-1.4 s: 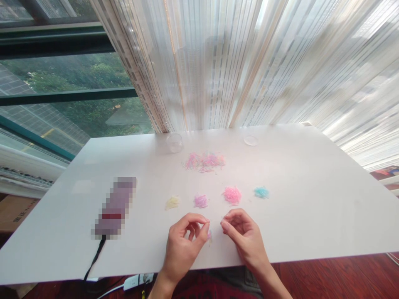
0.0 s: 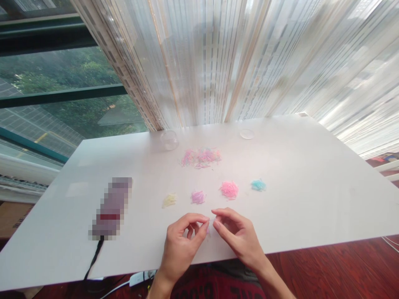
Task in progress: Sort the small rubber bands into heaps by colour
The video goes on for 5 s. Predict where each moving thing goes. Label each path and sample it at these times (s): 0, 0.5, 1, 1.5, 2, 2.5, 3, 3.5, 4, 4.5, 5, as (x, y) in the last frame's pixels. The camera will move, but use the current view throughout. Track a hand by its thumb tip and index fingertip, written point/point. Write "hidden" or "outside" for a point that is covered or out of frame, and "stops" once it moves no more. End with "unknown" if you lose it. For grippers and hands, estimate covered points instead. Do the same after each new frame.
small purple rubber band: (211, 219) (210, 220) (195, 201) (195, 197) hidden hidden hidden hidden hidden hidden hidden
left hand: (206, 223)/(208, 224) (206, 222)/(207, 224) (191, 203)/(189, 203) (193, 200)/(191, 197) (204, 224)/(210, 218) (200, 219)/(204, 218) (200, 219)/(204, 218) (201, 221)/(205, 219) (202, 223)/(206, 224) (201, 222)/(203, 224) (200, 221)/(201, 225)
right hand: (214, 222)/(209, 214) (214, 221)/(210, 223) (215, 219)/(212, 220) (215, 219)/(212, 218) (211, 221)/(210, 220) (211, 223)/(209, 218) (210, 223)/(208, 224) stops

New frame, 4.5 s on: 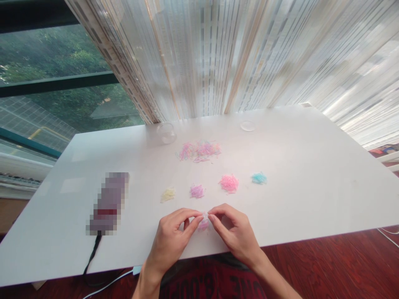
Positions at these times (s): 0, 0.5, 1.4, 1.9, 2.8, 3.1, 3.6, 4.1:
small purple rubber band: (205, 215) (204, 216) (195, 189) hidden hidden hidden hidden hidden
left hand: (200, 217)/(202, 219) (199, 216)/(200, 219) (192, 192)/(193, 191) (192, 194)/(194, 191) (201, 224)/(204, 222) (200, 223)/(203, 222) (202, 225)/(205, 225) (205, 226)/(207, 225)
right hand: (210, 216)/(207, 219) (210, 216)/(208, 221) (213, 215)/(208, 218) (212, 215)/(207, 219) (218, 221)/(210, 220) (214, 225)/(204, 221) (212, 227)/(206, 219) (215, 224)/(209, 225)

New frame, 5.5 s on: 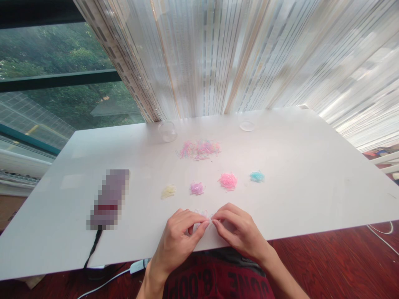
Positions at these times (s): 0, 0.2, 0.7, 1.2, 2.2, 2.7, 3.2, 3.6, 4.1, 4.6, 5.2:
small purple rubber band: (210, 220) (211, 220) (211, 221) (212, 221) (213, 216) (213, 216) (210, 214) (198, 205) (195, 200) (193, 197) (192, 197)
left hand: (207, 222)/(209, 226) (206, 222)/(208, 227) (208, 221)/(210, 228) (210, 222)/(212, 228) (208, 221)/(210, 223) (210, 223)/(211, 222) (203, 217)/(205, 218) (191, 208)/(194, 207) (189, 205)/(192, 203) stops
right hand: (215, 220)/(212, 225) (217, 221)/(214, 226) (215, 222)/(214, 225) (216, 221)/(215, 226) (219, 216)/(217, 222) stops

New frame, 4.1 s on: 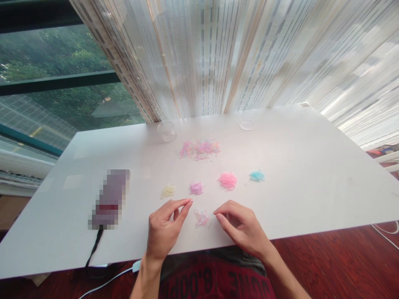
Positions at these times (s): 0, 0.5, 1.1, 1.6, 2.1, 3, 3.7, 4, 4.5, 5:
small purple rubber band: (194, 200) (193, 197) (191, 197) (192, 193) (194, 189) hidden hidden hidden hidden hidden
left hand: (188, 205)/(191, 203) (187, 203)/(189, 202) (187, 202)/(189, 201) (188, 198)/(190, 196) (191, 192)/(194, 190) (195, 220)/(204, 215) (198, 219)/(204, 220) (200, 219)/(206, 215) (206, 223)/(211, 221) (205, 220)/(210, 216)
right hand: (218, 215)/(215, 220) (218, 215)/(215, 220) (219, 214)/(215, 220) (218, 215)/(215, 220) (219, 213)/(215, 220) (213, 220)/(207, 217) (213, 219)/(209, 220) (215, 218)/(211, 220) stops

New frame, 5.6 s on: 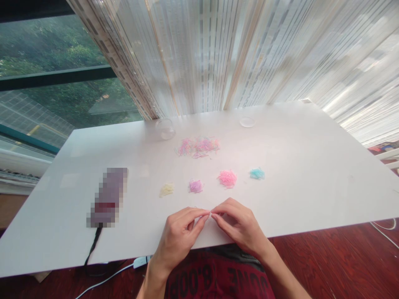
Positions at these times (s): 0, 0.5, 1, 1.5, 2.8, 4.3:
small pink rubber band: (211, 213) (210, 213) (210, 213) (210, 215) (235, 179) hidden
left hand: (205, 217)/(211, 215) (205, 216)/(208, 216) (203, 215)/(205, 216) (202, 216)/(206, 218) (192, 213)/(195, 210) (201, 217)/(204, 213)
right hand: (214, 214)/(210, 216) (215, 213)/(210, 216) (216, 214)/(211, 216) (215, 215)/(212, 219) (237, 179)/(234, 180) (214, 211)/(211, 215)

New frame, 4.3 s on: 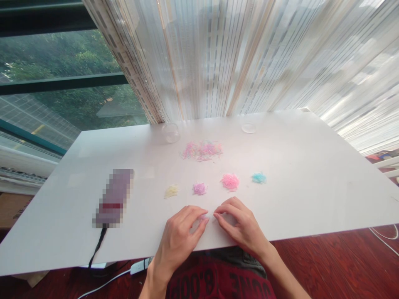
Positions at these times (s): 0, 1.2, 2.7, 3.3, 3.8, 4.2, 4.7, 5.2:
small pale pink rubber band: hidden (212, 214) (213, 217) (213, 217) (213, 219) (213, 215) (213, 213) (223, 205)
left hand: (205, 219)/(209, 215) (206, 217)/(211, 217) (205, 221)/(211, 221) (205, 220)/(210, 221) (206, 221)/(212, 223) (206, 218)/(209, 218) (206, 216)/(206, 216) (202, 215)/(202, 208)
right hand: (218, 213)/(215, 217) (217, 216)/(213, 218) (218, 219)/(215, 217) (219, 217)/(215, 216) (217, 219)/(215, 222) (218, 217)/(215, 220) (219, 214)/(216, 218) (227, 204)/(225, 209)

